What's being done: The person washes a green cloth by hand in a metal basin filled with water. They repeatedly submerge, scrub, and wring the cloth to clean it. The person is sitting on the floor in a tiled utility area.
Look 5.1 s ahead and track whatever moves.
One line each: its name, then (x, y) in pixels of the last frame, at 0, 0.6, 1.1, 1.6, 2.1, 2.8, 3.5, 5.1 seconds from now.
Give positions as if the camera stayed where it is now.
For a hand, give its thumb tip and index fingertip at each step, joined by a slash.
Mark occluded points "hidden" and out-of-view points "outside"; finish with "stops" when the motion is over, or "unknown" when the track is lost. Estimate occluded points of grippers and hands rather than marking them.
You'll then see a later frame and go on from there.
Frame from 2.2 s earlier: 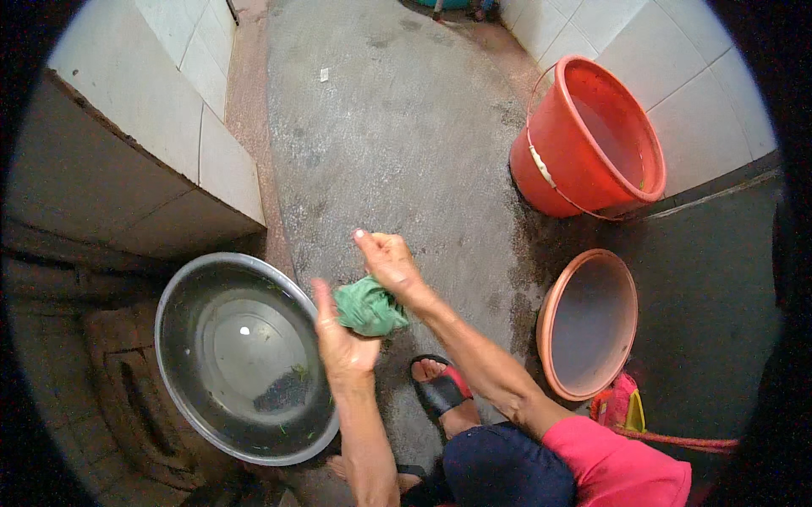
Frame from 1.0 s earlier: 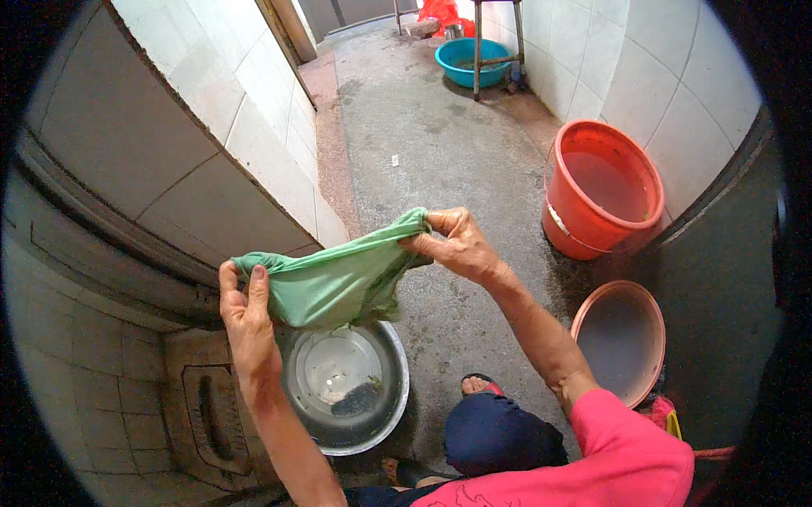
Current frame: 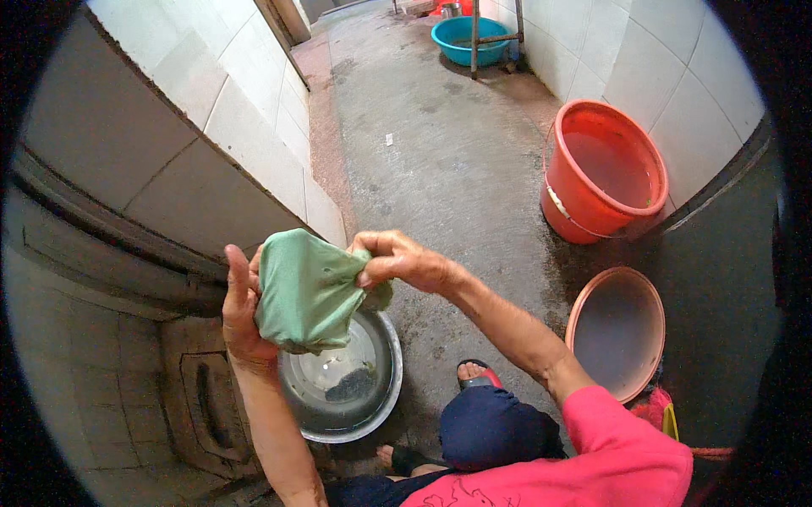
green cloth: (311, 289) (377, 278) (414, 308) (423, 323) (421, 328) (437, 302) (401, 270) (315, 246)
left hand: (230, 248)/(286, 240) (362, 302)/(440, 298) (389, 298)/(420, 285) (401, 317)/(416, 308) (401, 313)/(418, 309) (373, 316)/(377, 307) (395, 305)/(428, 297) (286, 265)/(284, 243)
right hand: (361, 278)/(357, 270) (390, 269)/(385, 280) (484, 295)/(476, 299) (428, 271)/(429, 274) (430, 292)/(429, 303) (489, 236)/(480, 230) (385, 171)/(399, 175) (350, 211)/(339, 213)

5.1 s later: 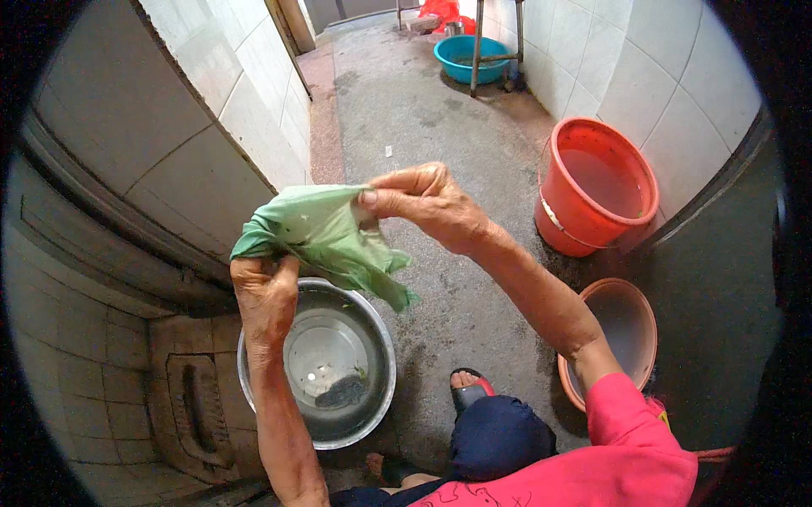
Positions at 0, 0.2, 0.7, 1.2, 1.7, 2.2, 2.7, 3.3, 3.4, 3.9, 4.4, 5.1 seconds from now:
green cloth: (327, 234) (341, 228) (388, 265) (380, 225) (395, 237) (415, 296) (415, 295) (409, 317) (413, 315) (399, 313) (409, 316) (403, 307)
left hand: (294, 253)/(294, 231) (282, 248)/(289, 233) (295, 257)/(309, 254) (298, 235)/(301, 250) (316, 247)/(334, 256) (356, 289)/(388, 275) (402, 282)/(410, 295) (387, 302)/(396, 297) (387, 302)/(392, 296) (403, 302)/(411, 313) (389, 296)/(394, 295) (398, 302)/(407, 309)
right hand: (367, 199)/(354, 203) (361, 164)/(350, 170) (370, 168)/(371, 147) (402, 182)/(415, 184) (349, 202)/(359, 199) (444, 259)/(442, 261) (402, 287)/(406, 302) (426, 313)/(448, 317) (441, 310)/(454, 312) (397, 312)/(406, 316) (432, 324)/(441, 326) (398, 310)/(408, 317)

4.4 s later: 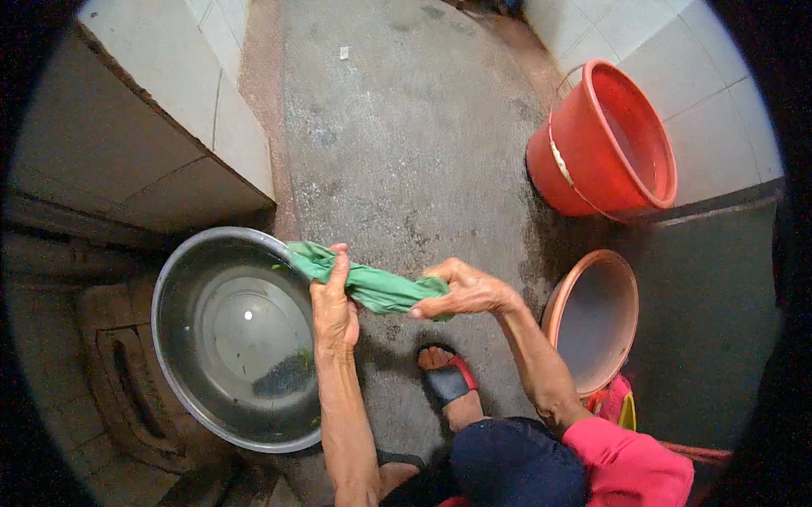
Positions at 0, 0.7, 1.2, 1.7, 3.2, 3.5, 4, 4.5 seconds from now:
green cloth: (373, 285) (363, 270) (376, 268) (389, 281) (407, 298) (399, 302) (386, 309) (408, 293)
left hand: (342, 256)/(349, 251) (354, 260)/(368, 271) (348, 271)/(363, 252) (375, 294)/(365, 266) (334, 261)/(352, 284) (366, 262)/(375, 281) (352, 272)/(355, 294) (352, 261)/(368, 279)
right hand: (409, 302)/(416, 299) (358, 279)/(371, 287) (403, 281)/(396, 232) (414, 262)/(404, 265) (341, 292)/(354, 293) (372, 281)/(377, 260) (344, 311)/(352, 300) (349, 287)/(361, 293)

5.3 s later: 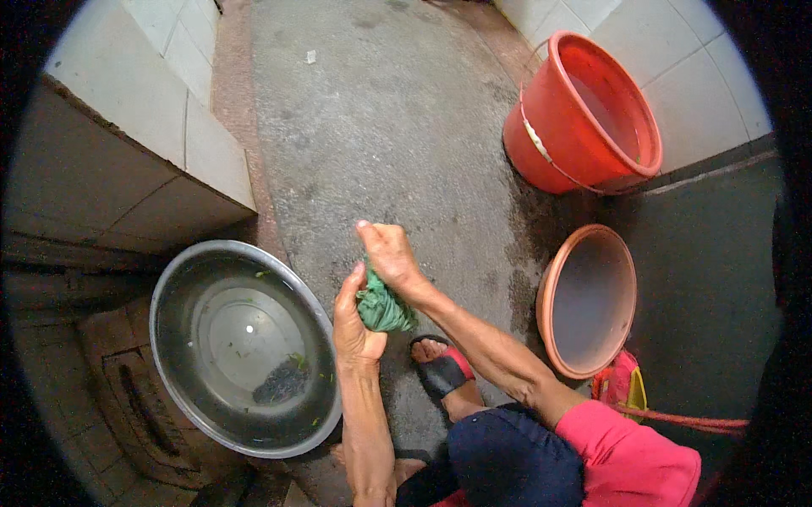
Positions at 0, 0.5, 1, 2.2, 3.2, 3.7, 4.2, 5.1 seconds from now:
green cloth: (382, 305) (368, 329) (398, 280) (378, 289) (373, 321) (364, 295) (379, 274) (378, 324)
left hand: (347, 273)/(361, 270) (327, 278)/(343, 294) (362, 282)/(376, 277) (341, 273)/(338, 248) (336, 268)/(347, 290) (321, 252)/(337, 260) (333, 278)/(322, 258) (343, 282)/(359, 288)
right hand: (361, 226)/(369, 250) (327, 294)/(336, 288) (396, 196)/(396, 223) (379, 222)/(372, 244) (342, 286)/(350, 283) (357, 272)/(365, 282) (396, 228)/(391, 236) (342, 310)/(348, 299)

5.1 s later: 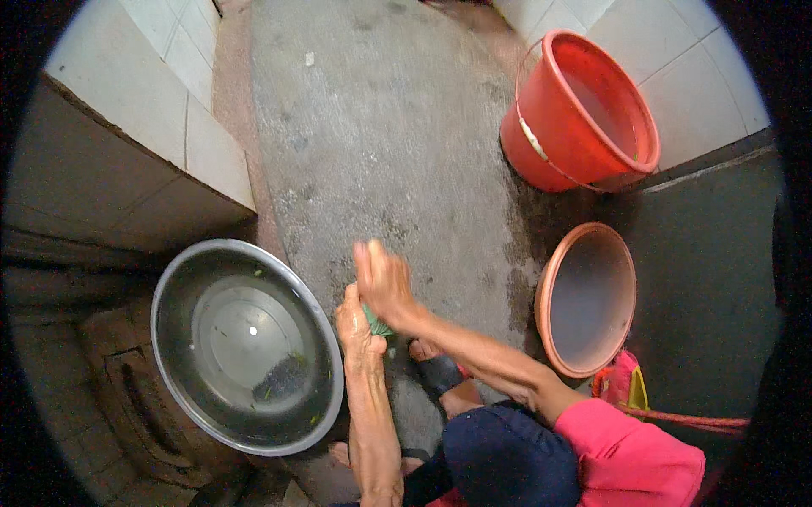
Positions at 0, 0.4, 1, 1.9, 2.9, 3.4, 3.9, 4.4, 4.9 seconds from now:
green cloth: (376, 322) (386, 288) (344, 313) (337, 288) (367, 284) (357, 292) (348, 299) (384, 284) (353, 297)
left hand: (341, 281)/(357, 287) (359, 291)/(358, 283) (330, 263)/(327, 234) (314, 289)/(338, 258) (312, 279)/(336, 276) (350, 264)/(368, 264) (337, 273)/(348, 282) (331, 272)/(347, 272) (331, 281)/(351, 272)
right hand: (340, 307)/(345, 297) (395, 208)/(401, 233) (381, 285)/(396, 281) (373, 300)/(368, 284) (379, 266)/(375, 250) (344, 286)/(361, 294) (334, 321)/(344, 323) (397, 219)/(397, 246) (327, 294)/(342, 302)

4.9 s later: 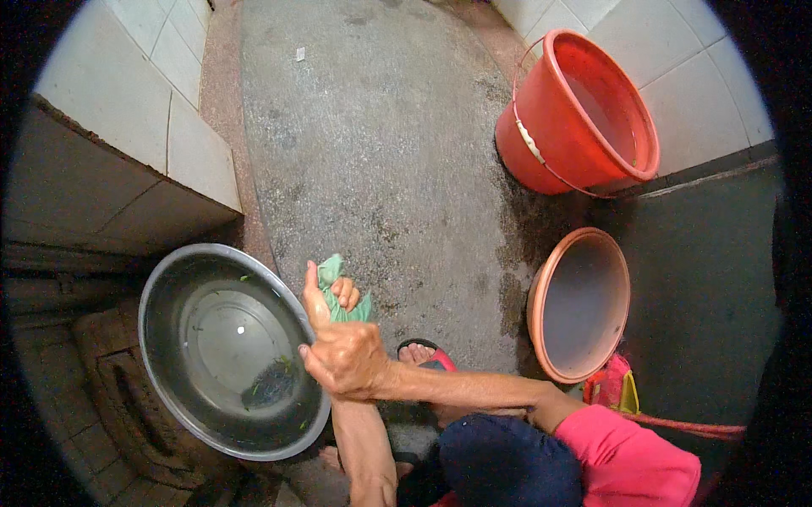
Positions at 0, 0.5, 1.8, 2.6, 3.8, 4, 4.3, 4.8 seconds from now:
green cloth: (343, 299) (365, 284) (344, 292) (357, 299) (342, 288) (350, 285) (342, 297) (340, 323)
left hand: (320, 283)/(340, 274) (327, 269)/(338, 263) (285, 304)/(299, 303) (322, 274)/(333, 280) (291, 285)/(306, 266) (292, 291)/(295, 273) (302, 290)/(310, 282) (298, 273)/(318, 296)
right hand: (315, 296)/(331, 304) (376, 271)/(372, 260) (373, 262)/(368, 260) (323, 305)/(329, 296) (374, 280)/(366, 277) (397, 242)/(382, 247) (370, 253)/(356, 286) (305, 326)/(315, 315)

